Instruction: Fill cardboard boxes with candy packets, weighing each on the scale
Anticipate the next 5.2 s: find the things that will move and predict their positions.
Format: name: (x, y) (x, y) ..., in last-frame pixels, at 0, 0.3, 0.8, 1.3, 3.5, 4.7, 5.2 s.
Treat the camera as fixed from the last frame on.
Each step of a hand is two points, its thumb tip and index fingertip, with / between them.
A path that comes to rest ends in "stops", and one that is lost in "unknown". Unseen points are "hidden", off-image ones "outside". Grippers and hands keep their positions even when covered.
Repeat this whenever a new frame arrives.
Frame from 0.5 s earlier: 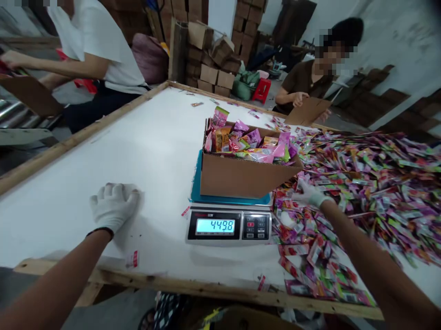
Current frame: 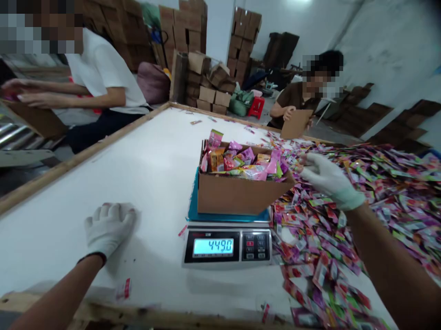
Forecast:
handful of pink candy packets: hidden (212, 150) (234, 134) (357, 169) hidden hidden hidden
right hand: (294, 162)/(295, 149) (200, 170)/(196, 141) (248, 109)/(247, 109) (356, 154)/(360, 156) (317, 160)/(321, 141) (254, 152)/(253, 144) (241, 161)/(248, 162)

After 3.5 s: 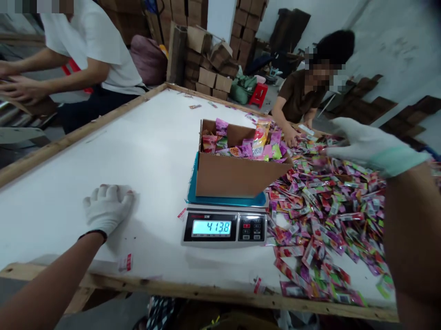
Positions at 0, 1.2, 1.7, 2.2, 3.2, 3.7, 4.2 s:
pink and white candy packet: hidden hidden (231, 147) (333, 108) hidden hidden hidden
right hand: (318, 149)/(323, 130) (256, 136)/(255, 129) (242, 145)/(248, 148) (321, 143)/(323, 119) (227, 128)/(231, 123) unknown

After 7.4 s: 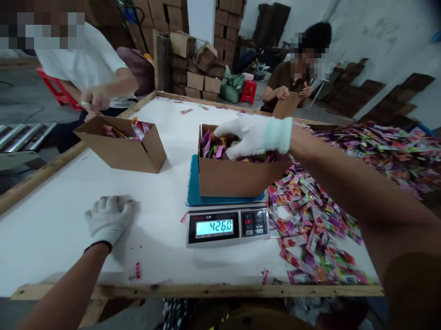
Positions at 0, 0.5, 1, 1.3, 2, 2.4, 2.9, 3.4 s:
handful of green and pink candy packets: (224, 147) (280, 116) (334, 135) (258, 134) hidden hidden hidden hidden
green candy packet: hidden hidden hidden hidden (233, 151) (233, 151) (230, 149) (307, 104)
right hand: (227, 154)/(217, 146) (297, 104)/(290, 105) (333, 127)/(332, 123) (256, 131)/(254, 126) (327, 151)/(321, 139) (290, 168)/(280, 153) (229, 152)/(226, 151) (310, 100)/(308, 95)

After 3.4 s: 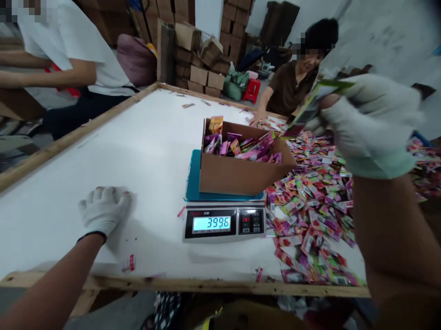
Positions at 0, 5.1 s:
left hand: (127, 193)/(114, 194) (115, 197)/(109, 198)
right hand: (316, 102)/(314, 97) (252, 166)/(249, 161)

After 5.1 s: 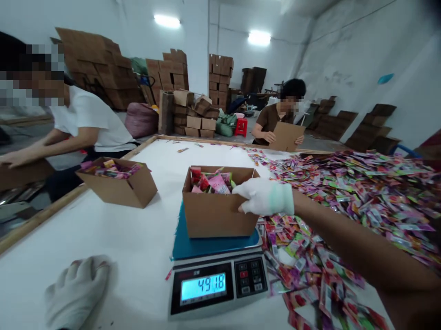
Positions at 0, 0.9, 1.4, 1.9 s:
right hand: (240, 211)/(237, 205) (223, 188)/(223, 166) (229, 183)/(223, 183) unknown

